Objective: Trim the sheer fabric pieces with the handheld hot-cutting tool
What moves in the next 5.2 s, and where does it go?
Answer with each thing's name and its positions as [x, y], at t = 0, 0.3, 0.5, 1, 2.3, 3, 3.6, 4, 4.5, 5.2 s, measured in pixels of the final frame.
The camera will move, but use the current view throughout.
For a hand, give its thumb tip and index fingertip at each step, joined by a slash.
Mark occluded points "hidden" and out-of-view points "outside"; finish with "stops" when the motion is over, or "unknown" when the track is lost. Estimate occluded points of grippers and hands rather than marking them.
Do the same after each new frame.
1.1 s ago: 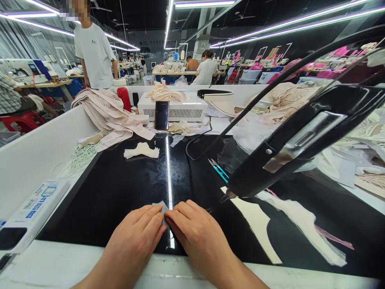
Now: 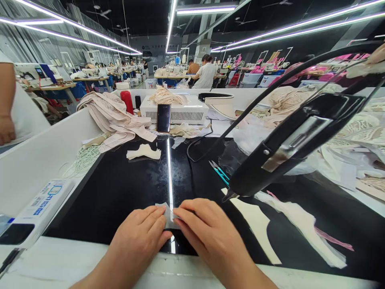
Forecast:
sheer translucent fabric piece: [168, 218] [173, 222] [175, 223] [175, 224] [175, 224] [175, 223] [173, 222] [173, 222] [173, 222] [156, 229]
black handheld hot-cutting tool: [288, 149] [288, 149] [285, 148] [208, 155] [195, 156] [198, 152] [259, 174] [257, 175] [263, 182] [181, 172]
left hand: [171, 231]/[169, 217] [174, 234]/[171, 219] [175, 236]/[173, 221] [174, 235]/[171, 223] [176, 236]/[172, 223] [176, 238]/[173, 223] [173, 242]/[175, 224] [172, 242]/[174, 224] [173, 242]/[175, 223] [139, 240]/[143, 225]
right hand: [187, 215]/[179, 214] [249, 206]/[243, 184] [244, 165]/[243, 146] [179, 162]/[196, 155] [169, 163]/[183, 158] [166, 164]/[187, 156] [213, 183]/[232, 171] [210, 182]/[231, 170] [215, 187]/[231, 173] [152, 188]/[172, 174]

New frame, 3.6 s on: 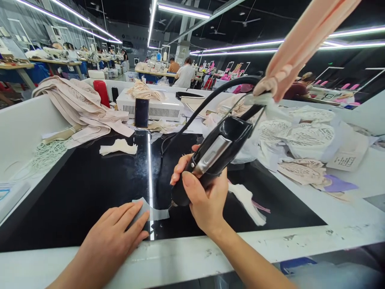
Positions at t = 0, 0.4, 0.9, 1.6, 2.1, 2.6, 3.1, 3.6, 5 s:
sheer translucent fabric piece: [147, 211] [147, 211] [147, 211] [131, 220] [129, 221] [128, 220] [126, 222] [124, 223] [119, 226]
black handheld hot-cutting tool: [211, 159] [209, 160] [213, 164] [154, 157] [146, 160] [143, 162] [144, 165] [143, 166] [128, 168]
left hand: [146, 229]/[149, 213] [145, 229]/[148, 213] [145, 228]/[149, 211] [113, 234]/[118, 219] [112, 227]/[117, 219] [107, 230]/[114, 227] [108, 231]/[115, 221] [100, 234]/[111, 224] [85, 250]/[108, 235]
right hand: [178, 170]/[194, 159] [176, 170]/[193, 158] [180, 173]/[193, 161] [120, 178]/[141, 164] [111, 181]/[135, 161] [107, 183]/[131, 162] [108, 184]/[132, 162] [105, 186]/[132, 172] [87, 192]/[115, 174]

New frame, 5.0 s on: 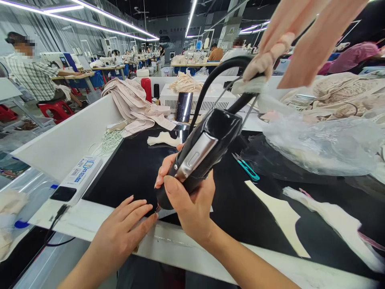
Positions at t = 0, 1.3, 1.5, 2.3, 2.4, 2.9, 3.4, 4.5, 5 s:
sheer translucent fabric piece: [165, 212] [162, 214] [172, 207] [182, 202] [182, 202] [181, 202] [178, 206] [179, 186] [180, 189]
black handheld hot-cutting tool: [200, 157] [200, 163] [226, 147] [229, 141] [227, 141] [223, 144] [222, 151] [254, 133] [238, 138]
left hand: [140, 222]/[156, 217] [146, 218]/[157, 211] [150, 211]/[161, 207] [166, 221]/[183, 190] [166, 222]/[184, 190] [167, 228]/[185, 189] [167, 228]/[187, 191] [171, 185]/[176, 177] [186, 204]/[188, 184]
right hand: [159, 174]/[179, 162] [160, 178]/[180, 161] [181, 164]/[202, 148] [188, 153]/[212, 141] [188, 154]/[209, 141] [186, 155]/[203, 142] [184, 164]/[199, 149] [211, 143]/[233, 135] [204, 145]/[222, 137]

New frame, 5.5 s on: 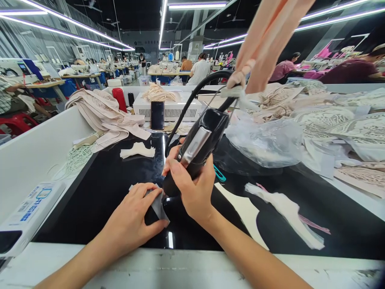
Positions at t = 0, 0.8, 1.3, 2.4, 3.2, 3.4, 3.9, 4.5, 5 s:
sheer translucent fabric piece: [156, 201] [158, 202] [163, 197] [164, 215] [167, 207] [167, 207] [167, 209] [165, 214] [169, 210]
black handheld hot-cutting tool: [195, 151] [207, 161] [220, 153] [213, 160] [211, 161] [210, 161] [214, 163] [224, 155] [233, 152]
left hand: [162, 219]/[164, 194] [161, 219]/[165, 193] [157, 206]/[160, 203] [164, 217]/[173, 209] [161, 227]/[170, 216] [161, 227]/[170, 216] [162, 230]/[168, 221] [167, 228]/[179, 209] [166, 228]/[180, 210]
right hand: [168, 160]/[183, 153] [174, 175]/[190, 160] [188, 163]/[205, 155] [179, 176]/[197, 163] [179, 174]/[195, 162] [180, 176]/[194, 164] [184, 177]/[199, 163] [198, 164]/[215, 156] [209, 158]/[224, 151]

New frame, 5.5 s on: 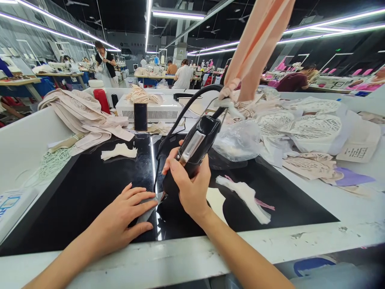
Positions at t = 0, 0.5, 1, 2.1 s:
sheer translucent fabric piece: [149, 208] [151, 206] [150, 201] [123, 150]
black handheld hot-cutting tool: [192, 153] [201, 149] [198, 142] [225, 145]
left hand: [148, 222]/[160, 203] [147, 220]/[160, 203] [142, 197]/[144, 197] [122, 147]/[121, 145]
right hand: [170, 156]/[183, 149] [179, 152]/[190, 145] [197, 155]/[222, 138] [129, 150]/[127, 153]

